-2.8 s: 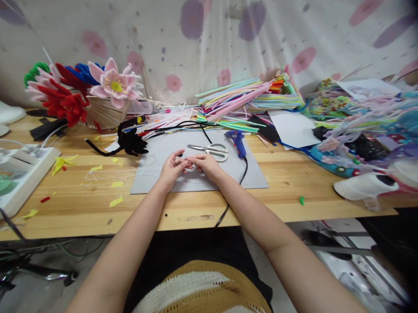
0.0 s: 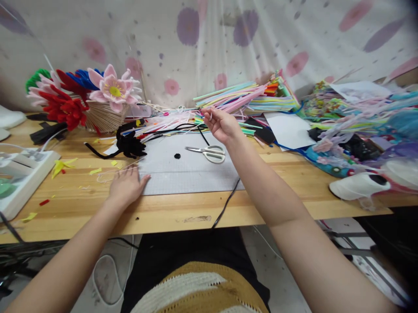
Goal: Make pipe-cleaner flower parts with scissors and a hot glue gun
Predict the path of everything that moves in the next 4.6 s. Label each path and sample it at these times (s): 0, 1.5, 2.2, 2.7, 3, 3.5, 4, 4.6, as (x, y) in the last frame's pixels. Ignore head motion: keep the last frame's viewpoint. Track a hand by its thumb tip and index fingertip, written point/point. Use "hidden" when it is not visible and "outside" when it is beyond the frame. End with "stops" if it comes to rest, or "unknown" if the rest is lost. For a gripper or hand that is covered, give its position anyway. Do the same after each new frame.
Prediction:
white thread: (171, 143) (162, 153) (186, 171) (193, 170) (187, 156) (190, 167) (181, 161) (182, 164)
left hand: (151, 175)/(142, 166) (89, 162)/(87, 151) (115, 146)/(119, 144) (163, 140)/(162, 141) (125, 130)/(131, 131) (169, 143)/(178, 148) (178, 147)/(185, 157) (182, 154)/(184, 158)
right hand: (211, 104)/(208, 108) (228, 140)/(230, 145) (217, 144)/(220, 148) (219, 142)/(225, 147) (239, 156)/(242, 160) (203, 146)/(205, 150) (184, 151)/(186, 154) (185, 153)/(185, 155)

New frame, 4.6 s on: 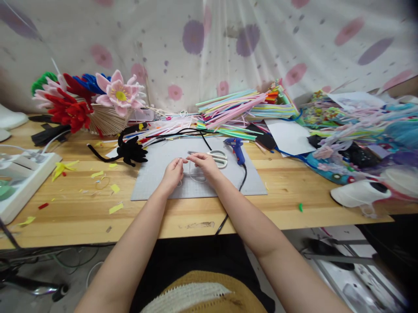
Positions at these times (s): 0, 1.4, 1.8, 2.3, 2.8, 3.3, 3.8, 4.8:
left hand: (186, 158)/(187, 163) (179, 153)/(191, 162) (177, 154)/(193, 162) (184, 158)/(189, 159) (187, 163)/(184, 157) stops
right hand: (189, 157)/(188, 159) (190, 156)/(190, 159) (186, 168)/(185, 168) (185, 163)/(188, 164) (186, 161)/(186, 160) stops

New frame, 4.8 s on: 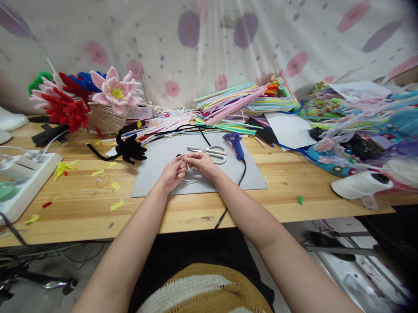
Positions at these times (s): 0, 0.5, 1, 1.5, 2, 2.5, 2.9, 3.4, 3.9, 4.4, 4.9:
white thread: (185, 167) (192, 161) (192, 152) (180, 154) (186, 167) (187, 166) (182, 171) (181, 169) (186, 165) (194, 155) (166, 161)
left hand: (189, 160)/(187, 158) (188, 159)/(187, 163) (171, 157)/(168, 164) (151, 144)/(153, 156) (176, 157)/(176, 155) (187, 160)/(184, 158) (187, 159)/(184, 157) (186, 159)/(179, 155) (187, 158)/(185, 158) (190, 162)/(190, 168) (171, 155)/(173, 157)
right hand: (185, 160)/(183, 159) (196, 145)/(199, 148) (219, 135)/(222, 138) (205, 144)/(208, 149) (195, 152)/(196, 155) (185, 155)/(186, 156) (185, 155)/(186, 156) (188, 153)/(184, 151) (187, 155)/(188, 157) (202, 143)/(204, 145) (194, 148)/(198, 151)

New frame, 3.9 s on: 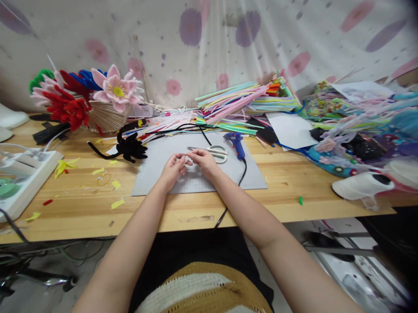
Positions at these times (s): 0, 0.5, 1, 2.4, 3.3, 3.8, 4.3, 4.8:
white thread: (186, 164) (195, 154) (167, 160) hidden (167, 155) (169, 156) (169, 154) (172, 153)
white-handled scissors: (210, 153) (210, 153) (210, 153) (208, 152) (195, 161) stops
left hand: (188, 157)/(185, 157) (190, 161)/(190, 167) (172, 154)/(174, 156) unknown
right hand: (188, 154)/(189, 156) (203, 142)/(205, 144) (194, 147)/(198, 150) (215, 159)/(215, 155) (204, 144)/(192, 175) (202, 146)/(189, 176) (199, 147)/(189, 177) (199, 146)/(186, 172)

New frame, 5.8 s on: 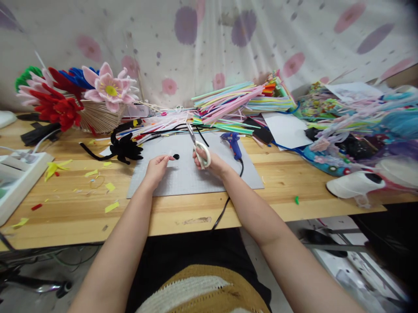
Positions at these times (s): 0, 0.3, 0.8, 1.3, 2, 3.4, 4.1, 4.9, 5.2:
white thread: (170, 156) (176, 167) (177, 168) (179, 163) (182, 152) (168, 152) (166, 154) (169, 163) (174, 169)
white-handled scissors: (199, 147) (196, 146) (195, 147) (200, 143) (200, 142) (192, 161) (192, 156) (206, 147) (209, 150)
left hand: (170, 156)/(174, 159) (184, 158)/(184, 162) (186, 160)/(187, 165) (179, 155)/(182, 155) (177, 150)/(181, 148) (164, 160)/(166, 162) (166, 158)/(169, 161) (173, 159)/(172, 161) (180, 164)/(179, 166)
right hand: (195, 148)/(193, 157) (182, 157)/(189, 152) (181, 157)/(189, 153) (185, 151)/(194, 149) (184, 150)/(194, 147) (196, 147)/(188, 175) (197, 142)/(188, 167) (212, 155)/(212, 149) (189, 155)/(187, 152)

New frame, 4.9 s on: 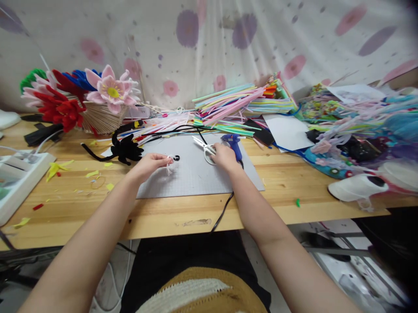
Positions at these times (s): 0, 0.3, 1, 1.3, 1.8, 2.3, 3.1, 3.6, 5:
white thread: (170, 164) (174, 170) (178, 173) (180, 171) (182, 169) (181, 168) (179, 167) (183, 162) (181, 161)
left hand: (174, 160)/(173, 162) (181, 166)/(180, 167) (184, 169)/(182, 173) (185, 166)/(185, 170) (184, 164)/(185, 165) (183, 166)/(184, 169) (183, 166)/(180, 171) (184, 165)/(184, 168) (181, 152)/(182, 152)
right hand: (212, 156)/(213, 150) (189, 156)/(187, 153) (183, 167)/(181, 166) (183, 165)/(185, 165) (184, 164)/(184, 166) (185, 163)/(182, 164) (181, 165)/(184, 167) (186, 159)/(188, 160) (180, 164)/(189, 166)

